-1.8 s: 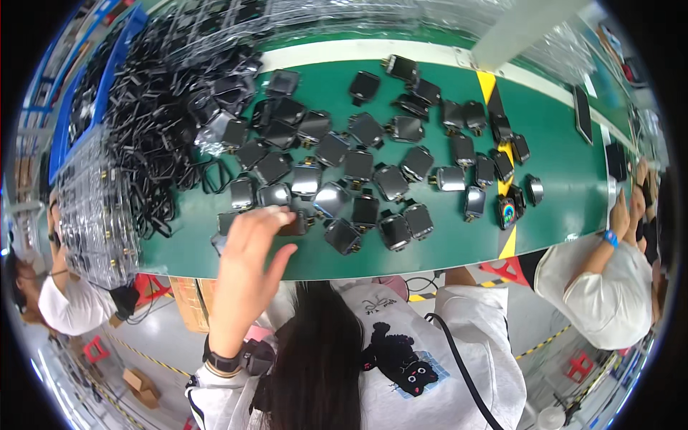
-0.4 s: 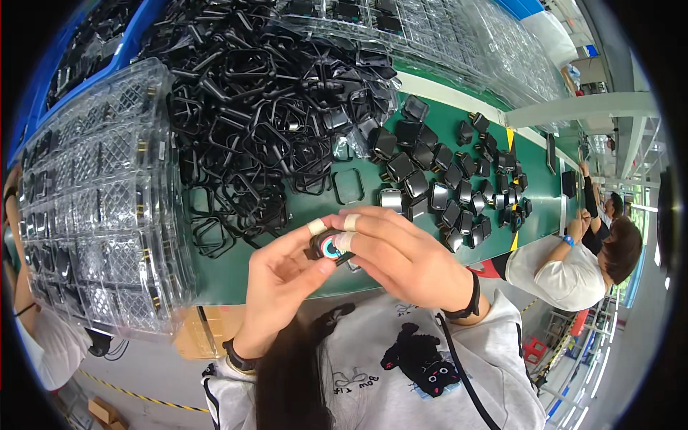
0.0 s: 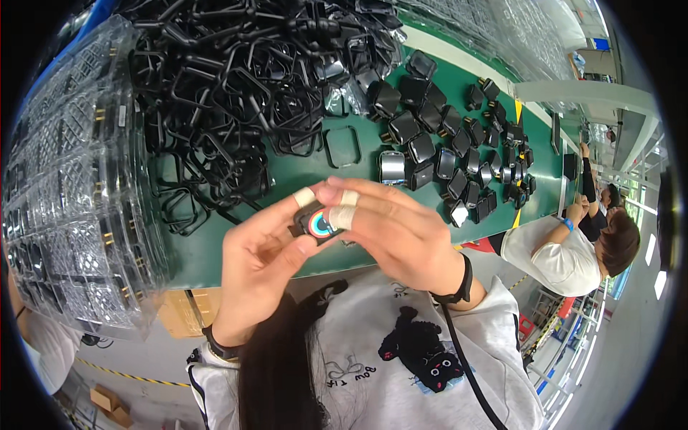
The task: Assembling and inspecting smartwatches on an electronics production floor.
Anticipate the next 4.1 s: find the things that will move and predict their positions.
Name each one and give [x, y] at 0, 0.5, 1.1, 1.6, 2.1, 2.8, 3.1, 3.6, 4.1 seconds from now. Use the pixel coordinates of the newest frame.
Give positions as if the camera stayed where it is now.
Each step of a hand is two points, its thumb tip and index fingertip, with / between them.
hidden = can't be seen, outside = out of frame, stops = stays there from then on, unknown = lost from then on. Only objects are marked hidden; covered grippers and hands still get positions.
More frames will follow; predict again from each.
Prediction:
smartwatch with lit screen: [319, 224] [302, 235] [347, 229] [355, 216] [374, 241] [383, 255] [373, 271] [375, 272] [379, 266]
watch glass cover: [345, 232] [344, 229] [361, 264] [365, 266] [372, 251] [373, 264] [358, 280] [352, 284] [338, 287]
left hand: [315, 239]/[315, 183] [285, 249]/[266, 199] [345, 262]/[314, 193] [348, 248]/[318, 181] [352, 265]/[378, 215] [353, 260]/[358, 243] [353, 272]/[348, 262] [350, 268]/[340, 259] [350, 266]/[319, 258]
right hand: [348, 242]/[335, 217] [373, 246]/[357, 225] [371, 262]/[376, 261] [376, 270]/[385, 272] [387, 250]/[396, 224] [376, 270]/[385, 248] [365, 290]/[375, 261] [360, 289]/[370, 268] [353, 287]/[359, 261]

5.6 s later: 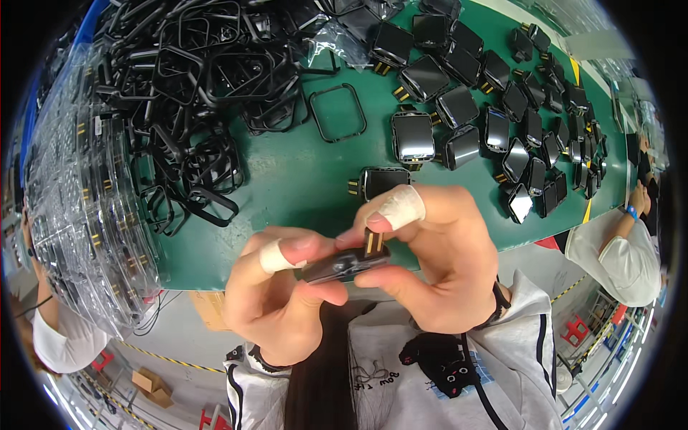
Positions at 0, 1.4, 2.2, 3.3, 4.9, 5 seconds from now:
smartwatch with lit screen: [344, 263] [289, 168] stops
smartwatch with dark screen: [385, 182] [288, 231] [313, 266] [284, 245] [308, 210] [309, 211]
black watch bezel frame: [338, 113] [305, 229] [290, 273] [272, 248] [303, 212] [303, 213]
watch glass cover: [344, 271] [289, 168] stops
left hand: [338, 270]/[311, 247] [281, 299]/[259, 183] [327, 280]/[310, 221] [292, 272]/[270, 206] [327, 246]/[281, 172] [326, 244]/[280, 172]
right hand: [360, 275]/[380, 216] [344, 278]/[348, 250] [328, 265]/[307, 232] [303, 272]/[258, 230] [408, 116]/[373, 66] [409, 123]/[373, 67]

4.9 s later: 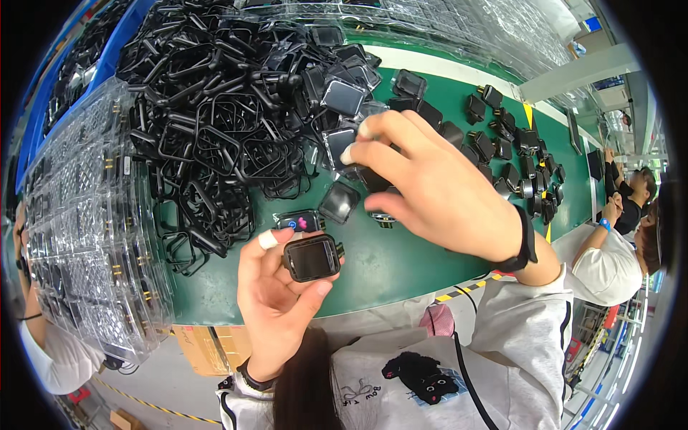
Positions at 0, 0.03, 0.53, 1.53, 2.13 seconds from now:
smartwatch with dark screen: [313, 258] [313, 259] [331, 239] [376, 265] [375, 302]
black watch bezel frame: [313, 258] [313, 259] [331, 239] [376, 265] [375, 304]
watch glass cover: [342, 147] [345, 150] [419, 204] [394, 291] [379, 308]
left hand: [327, 285]/[292, 229] [327, 284]/[292, 229] [340, 271]/[305, 214] [370, 294]/[363, 234] [370, 301]/[366, 279]
right hand: [385, 185]/[362, 152] [386, 190]/[362, 151] [417, 245]/[431, 200] [405, 299]/[415, 269] [378, 307]/[396, 288]

